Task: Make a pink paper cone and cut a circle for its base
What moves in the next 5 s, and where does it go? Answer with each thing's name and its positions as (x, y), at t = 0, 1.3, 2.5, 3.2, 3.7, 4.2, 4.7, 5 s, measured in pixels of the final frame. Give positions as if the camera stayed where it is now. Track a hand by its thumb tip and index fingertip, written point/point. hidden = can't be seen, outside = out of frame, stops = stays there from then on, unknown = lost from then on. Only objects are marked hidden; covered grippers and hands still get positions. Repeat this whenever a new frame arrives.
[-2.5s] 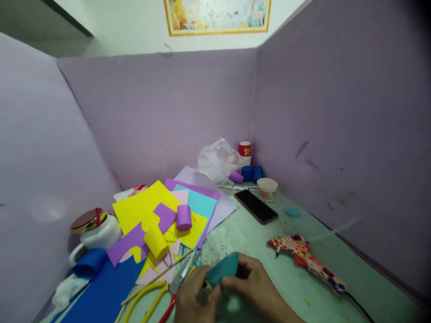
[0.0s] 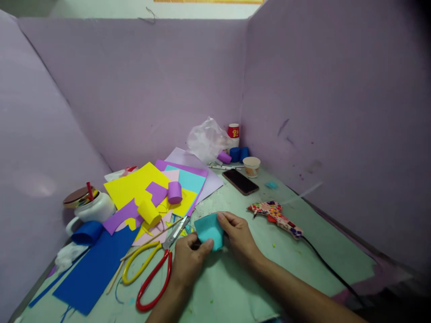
teal foam cup: (209, 232) (205, 231) (204, 229) (205, 230) (203, 233) (207, 240) (208, 247) (207, 239)
left hand: (213, 240)/(207, 251) (182, 241)/(196, 223) (202, 244)/(207, 236) (205, 244)/(204, 239) (205, 239)/(202, 227) (201, 236)/(204, 235) (203, 235)/(205, 241) (212, 242)/(211, 241)
right hand: (216, 215)/(212, 221) (210, 252)/(202, 216) (219, 244)/(204, 218) (212, 241)/(205, 220) (205, 253)/(200, 227) (210, 234)/(208, 232) (210, 232)/(208, 233) (212, 226)/(211, 228)

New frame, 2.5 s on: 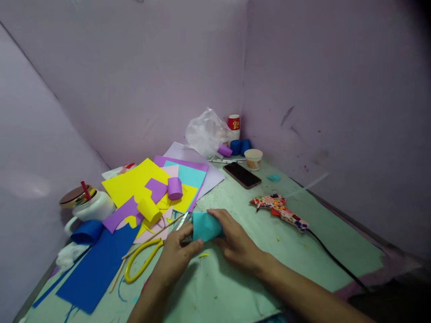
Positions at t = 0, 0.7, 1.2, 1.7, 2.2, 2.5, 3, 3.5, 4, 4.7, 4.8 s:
teal foam cup: (206, 226) (207, 227) (205, 230) (209, 237) (210, 244) (209, 237) (208, 236) (205, 232) (204, 233) (212, 226) (212, 222)
left hand: (204, 241)/(209, 233) (207, 241)/(205, 236) (207, 236)/(203, 224) (202, 233)/(206, 232) (205, 233)/(207, 238) (214, 239)/(214, 238) (205, 232)/(202, 244) (200, 227)/(196, 242) (198, 225)/(193, 245) (198, 225)/(202, 228) (209, 232)/(208, 222)
right hand: (221, 239)/(205, 214) (215, 237)/(206, 216) (207, 251)/(202, 224) (212, 230)/(210, 228) (212, 229)/(210, 229) (214, 223)/(212, 224) (213, 222)/(212, 223) (206, 241)/(202, 234) (208, 235)/(205, 231) (215, 218)/(214, 224) (217, 215)/(215, 223)

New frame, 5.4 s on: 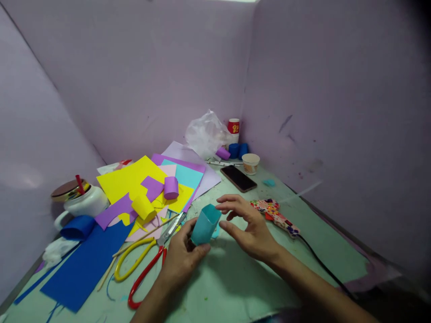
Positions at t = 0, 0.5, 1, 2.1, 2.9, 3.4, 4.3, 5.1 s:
teal foam cup: (205, 225) (208, 219) (205, 221) (205, 220) (217, 196) (204, 200) (214, 222) (212, 196)
yellow foam cup: (143, 208) (143, 208) (143, 208) (143, 208) (143, 208) (141, 203) (195, 226) (160, 193)
left hand: (208, 243)/(202, 221) (207, 244)/(200, 219) (187, 219)/(196, 217) (196, 222)/(201, 225) (166, 218)/(162, 223) (150, 202)/(127, 197) (199, 235)/(190, 217) (172, 203)/(163, 196)
right hand: (221, 223)/(216, 211) (209, 215)/(210, 218) (212, 228)/(210, 227) (203, 229)/(202, 214) (213, 200)/(217, 196) (201, 207)/(204, 200) (203, 237)/(208, 224) (199, 203)/(202, 204)

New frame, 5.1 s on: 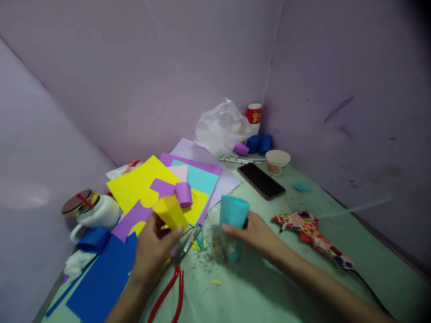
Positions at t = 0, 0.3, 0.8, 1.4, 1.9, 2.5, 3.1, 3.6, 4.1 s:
teal foam cup: (234, 214) (202, 188) (256, 259) (250, 260) (237, 259) (239, 263) (237, 264) (229, 264) (216, 254)
purple foam cup: (184, 195) (184, 195) (228, 261) (230, 269) (220, 253) (220, 253) (222, 251) (226, 266) (224, 257)
yellow foam cup: (171, 214) (171, 194) (210, 282) (209, 277) (211, 272) (214, 275) (208, 284) stops
left hand: (186, 225)/(175, 211) (174, 197)/(174, 197) (219, 291)/(210, 261) (219, 316)/(217, 279) (222, 313)/(214, 277) outside/(212, 278) (217, 257)/(216, 252) (234, 292)/(239, 275) (221, 277)/(226, 290)
right hand: (218, 225)/(222, 223) (190, 192)/(197, 192) (243, 273)/(235, 250) (264, 309)/(252, 255) (251, 314)/(247, 274) (246, 311)/(242, 279) (245, 312)/(242, 278) (252, 315)/(241, 277) outside/(251, 255)

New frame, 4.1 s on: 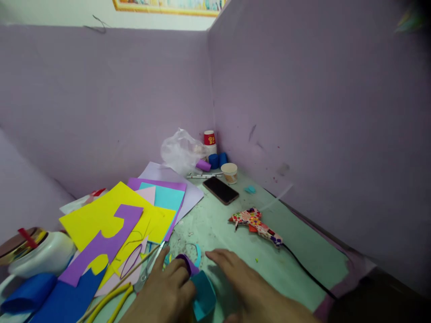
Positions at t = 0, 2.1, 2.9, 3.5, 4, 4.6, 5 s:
purple foam cup: (187, 266) (162, 248) (161, 277) (161, 287) stops
yellow foam cup: (177, 306) (177, 306) (177, 306) (177, 306) (168, 322) stops
dark blue foam cup: (214, 161) (211, 192) (207, 279) (209, 280) (212, 276) (210, 278) (213, 281)
left hand: (181, 282)/(185, 295) (163, 270)/(173, 273) (162, 307)/(173, 314) (162, 312)/(170, 272) outside/(149, 306) outside/(173, 314) outside/(139, 309)
right hand: (224, 321)/(206, 252) (216, 189)/(212, 181) (208, 322)/(196, 268) outside/(196, 277) (205, 314)/(201, 273) (205, 305)/(197, 275) (210, 322)/(210, 243)

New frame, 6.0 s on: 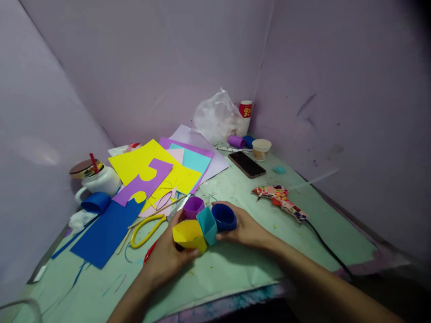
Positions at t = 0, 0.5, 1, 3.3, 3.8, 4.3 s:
teal foam cup: (207, 225) (176, 182) (142, 185) stops
purple foam cup: (193, 209) (173, 196) (158, 187) stops
yellow foam cup: (189, 237) (160, 184) (133, 191) (113, 207) stops
dark blue foam cup: (224, 218) (191, 177) (177, 186) (198, 181) stops
left hand: (203, 247)/(191, 208) (168, 184)/(164, 186) (140, 185)/(116, 181) (177, 223)/(184, 219) (177, 213)/(183, 205) unknown
right hand: (216, 239)/(212, 206) (178, 178)/(181, 176) (172, 186)/(181, 180) (205, 187)/(206, 178) (197, 195)/(189, 184) (210, 160)/(211, 153)

